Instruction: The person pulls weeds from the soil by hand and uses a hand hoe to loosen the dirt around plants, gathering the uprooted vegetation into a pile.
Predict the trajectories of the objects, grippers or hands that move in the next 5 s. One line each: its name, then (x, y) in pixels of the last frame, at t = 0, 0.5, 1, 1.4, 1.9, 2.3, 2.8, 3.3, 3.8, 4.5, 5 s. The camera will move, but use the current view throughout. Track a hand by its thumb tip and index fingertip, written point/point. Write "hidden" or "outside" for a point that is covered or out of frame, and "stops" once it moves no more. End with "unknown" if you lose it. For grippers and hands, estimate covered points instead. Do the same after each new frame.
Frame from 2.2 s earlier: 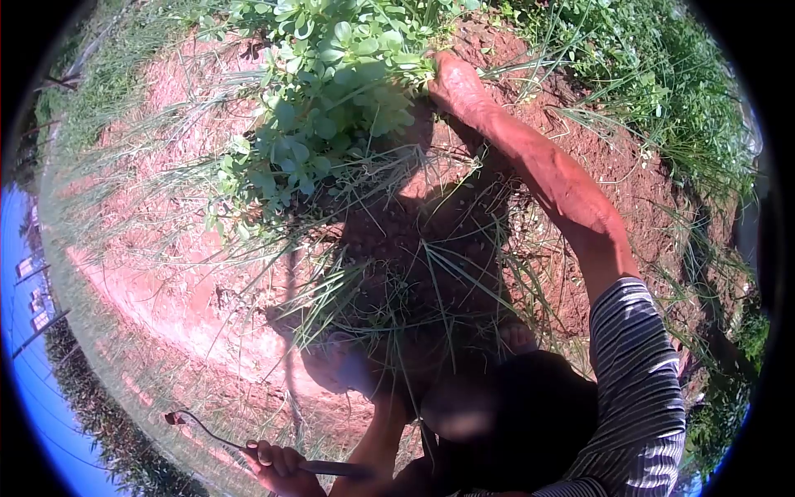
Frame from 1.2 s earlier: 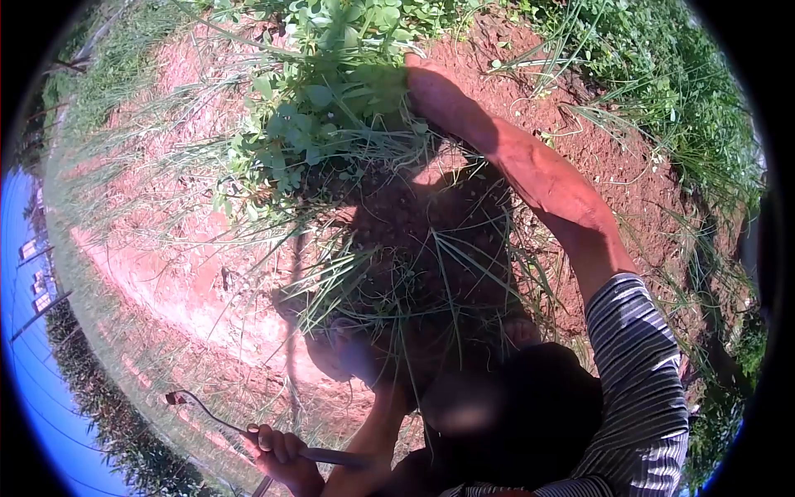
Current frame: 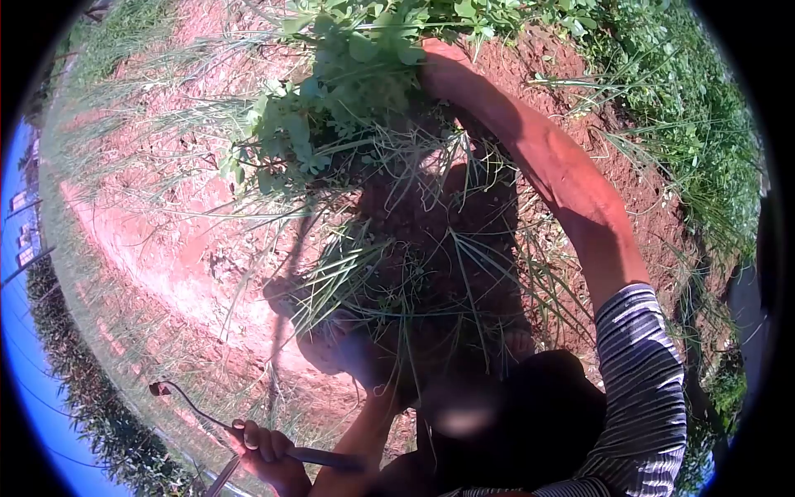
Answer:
hand hoe with curved metal neck: (234, 430) (232, 428) (236, 431) (233, 428) (234, 430) (237, 430) (236, 429) (226, 415) (224, 411) (225, 409) (222, 402)
bunch of broadleaf weeds and grass: (366, 62) (366, 49) (400, 52) (373, 70) (368, 77) (355, 99) (374, 30) (385, 21) (354, 52) (266, 228) hidden
left hand: (228, 433)/(238, 427) (229, 432)/(238, 426) (232, 435)/(240, 428) (231, 431)/(239, 426) (233, 434)/(241, 430) (234, 436)/(244, 430) (232, 433)/(243, 430) (227, 424)/(237, 414) (223, 417)/(234, 409) (224, 417)/(234, 409) (222, 412)/(228, 400)
right hand: (422, 74)/(420, 66) (426, 62)/(417, 54) (461, 66)/(450, 52) (416, 99)/(406, 85) (410, 84)/(402, 73) (412, 121)/(401, 106) (421, 32)/(418, 39) (417, 51)/(405, 47) (394, 63)/(386, 60) (328, 232)/(329, 212) (381, 105)/(376, 92)

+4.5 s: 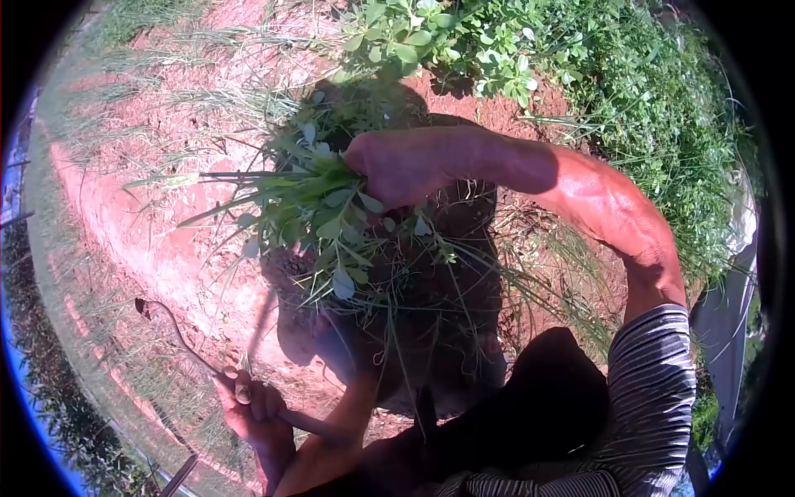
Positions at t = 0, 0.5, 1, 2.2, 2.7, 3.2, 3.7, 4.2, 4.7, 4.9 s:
hand hoe with curved metal neck: (220, 375) (216, 370) (210, 388) (211, 389) (211, 386) (214, 389) (222, 377) (225, 376) stops
bunch of leafy green weeds: hidden hidden (374, 72) (354, 63) (337, 59) (388, 74) (380, 98) (389, 102) (398, 110) (402, 116)
left hand: (217, 384)/(231, 374) (213, 380)/(222, 367) (210, 398)/(217, 388) (212, 396)/(220, 386) (210, 395)/(220, 385) (213, 395)/(221, 385) (217, 386)/(231, 377) (229, 395)/(233, 375) (231, 393)/(237, 380) (226, 391)/(237, 382)
right hand: (364, 202)/(363, 190) (405, 117)/(400, 107) (395, 76)/(397, 72) (367, 57)/(374, 60) (348, 70)/(360, 69) (410, 84)/(399, 69) (405, 108)/(392, 95) (417, 116)/(407, 102) (436, 131)/(434, 107) (433, 131)/(430, 112)

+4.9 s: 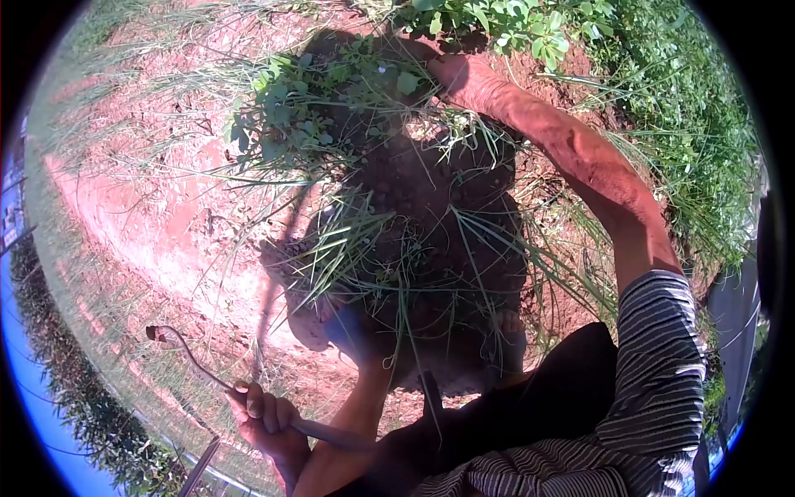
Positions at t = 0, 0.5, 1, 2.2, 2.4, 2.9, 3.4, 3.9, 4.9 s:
hand hoe with curved metal neck: (232, 389) (234, 399) (233, 403) (224, 399) (223, 396) (220, 395) (222, 399) (221, 395) (234, 405)
bunch of leafy green weeds: (404, 75) (368, 74) (367, 58) (335, 37) (306, 79) (283, 76) (309, 47) (276, 69) (281, 131)
right hand: (441, 90)/(436, 69) (404, 77)/(385, 60) (390, 66)/(378, 46) (328, 62)/(332, 55) (326, 87)/(321, 71) (301, 87)/(305, 67) (313, 59)/(310, 55) (303, 77)/(305, 70) (314, 134)/(303, 121)

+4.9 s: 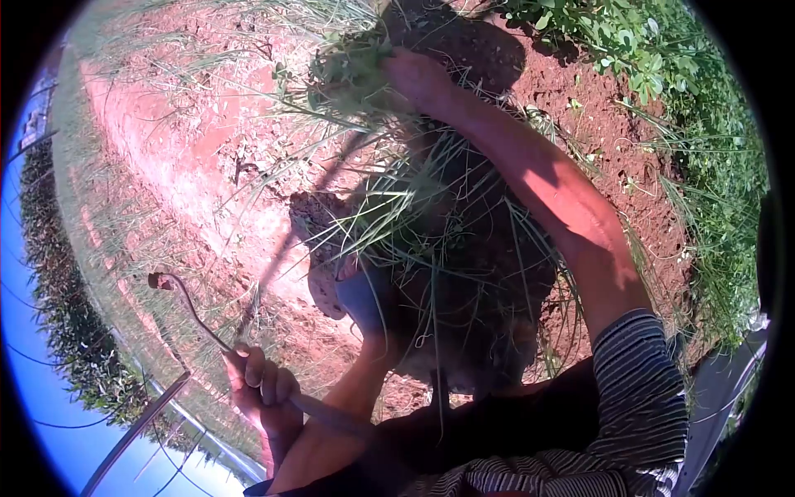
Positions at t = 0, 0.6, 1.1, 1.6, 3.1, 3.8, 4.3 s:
hand hoe with curved metal neck: (231, 352) (231, 354) (236, 353) (239, 356) (239, 366) (240, 362) (194, 403)
bunch of leafy green weeds: (356, 72) (370, 57) (404, 50) (375, 92) (426, 40) outside hidden
left hand: (226, 359)/(239, 350) (227, 362)/(242, 355) (229, 359)/(245, 353) (233, 362)/(249, 356) (229, 372)/(245, 364) (232, 371)/(250, 363) (192, 409)/(212, 402)
right hand: (391, 85)/(383, 69) (388, 79)/(385, 61) (427, 84)/(433, 74) (423, 110)/(404, 91) (461, 54)/(458, 42) (492, 40)/(498, 37) unknown

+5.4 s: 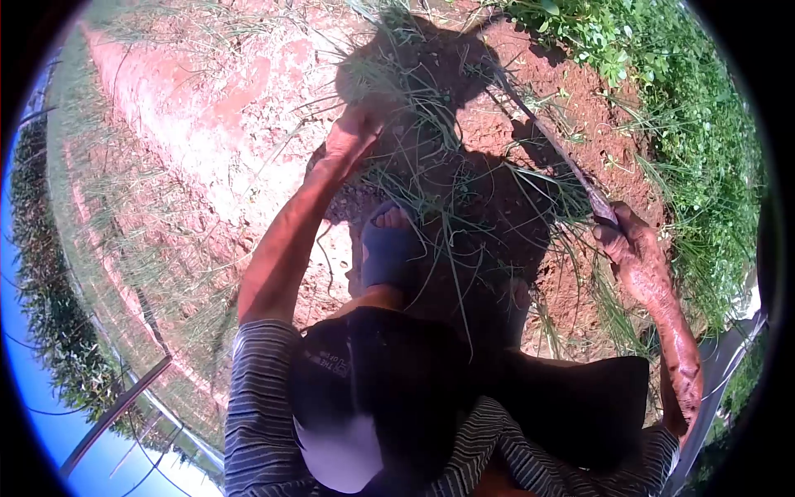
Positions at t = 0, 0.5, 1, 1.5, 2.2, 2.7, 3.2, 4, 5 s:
hand hoe with curved metal neck: (574, 168) (524, 156) (502, 190) (481, 138) (490, 163) (495, 165) (508, 211) (483, 125) (488, 137)
left hand: (381, 121)/(378, 115) (407, 99)/(403, 82) (363, 44)/(370, 47) (439, 75)/(438, 72) (446, 66)/(444, 60) (482, 69)/(477, 64) (464, 88)/(465, 75) (437, 63)/(431, 58) (403, 34)/(396, 32)
right hand: (599, 231)/(604, 221) (562, 214)/(569, 191) (509, 247)/(521, 222) (480, 188)/(495, 174) (495, 211)/(505, 201) (495, 211)/(506, 205) (507, 254)/(515, 244) (491, 174)/(503, 164) (491, 181)/(503, 170)

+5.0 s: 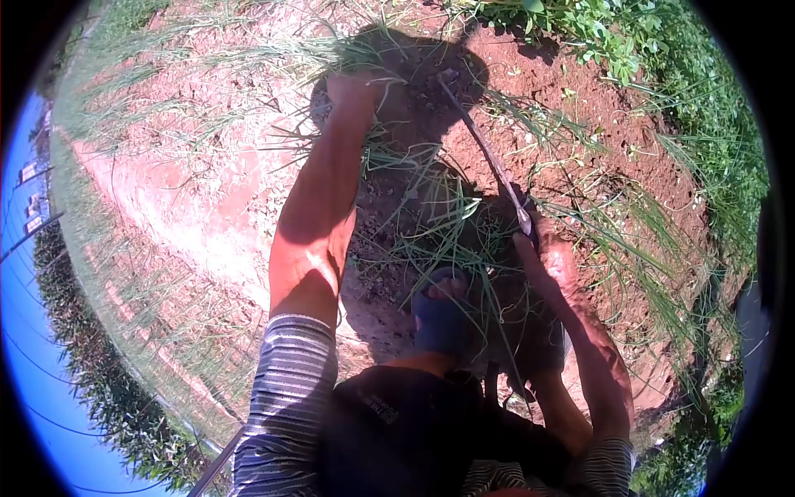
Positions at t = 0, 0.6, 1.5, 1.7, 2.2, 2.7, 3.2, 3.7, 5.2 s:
hand hoe with curved metal neck: (507, 186) (505, 185) (503, 185) (505, 189) (474, 188) (435, 156) (437, 169) (590, 189) (538, 227)
left hand: (379, 85)/(371, 84) (363, 66)/(355, 69) (376, 52)/(369, 52) (373, 56)/(365, 51) (331, 101)/(342, 106) (238, 117)/(249, 111) (231, 114)/(248, 147) (392, 102)/(380, 102) (254, 193)/(259, 186)
right hand: (521, 238)/(531, 217) (518, 238)/(530, 217) (515, 238)/(527, 216) (516, 238)/(527, 218) (509, 225)/(508, 214) (456, 178)/(463, 164) (465, 194)/(463, 197) (582, 263)/(579, 248) (550, 288)/(559, 273)

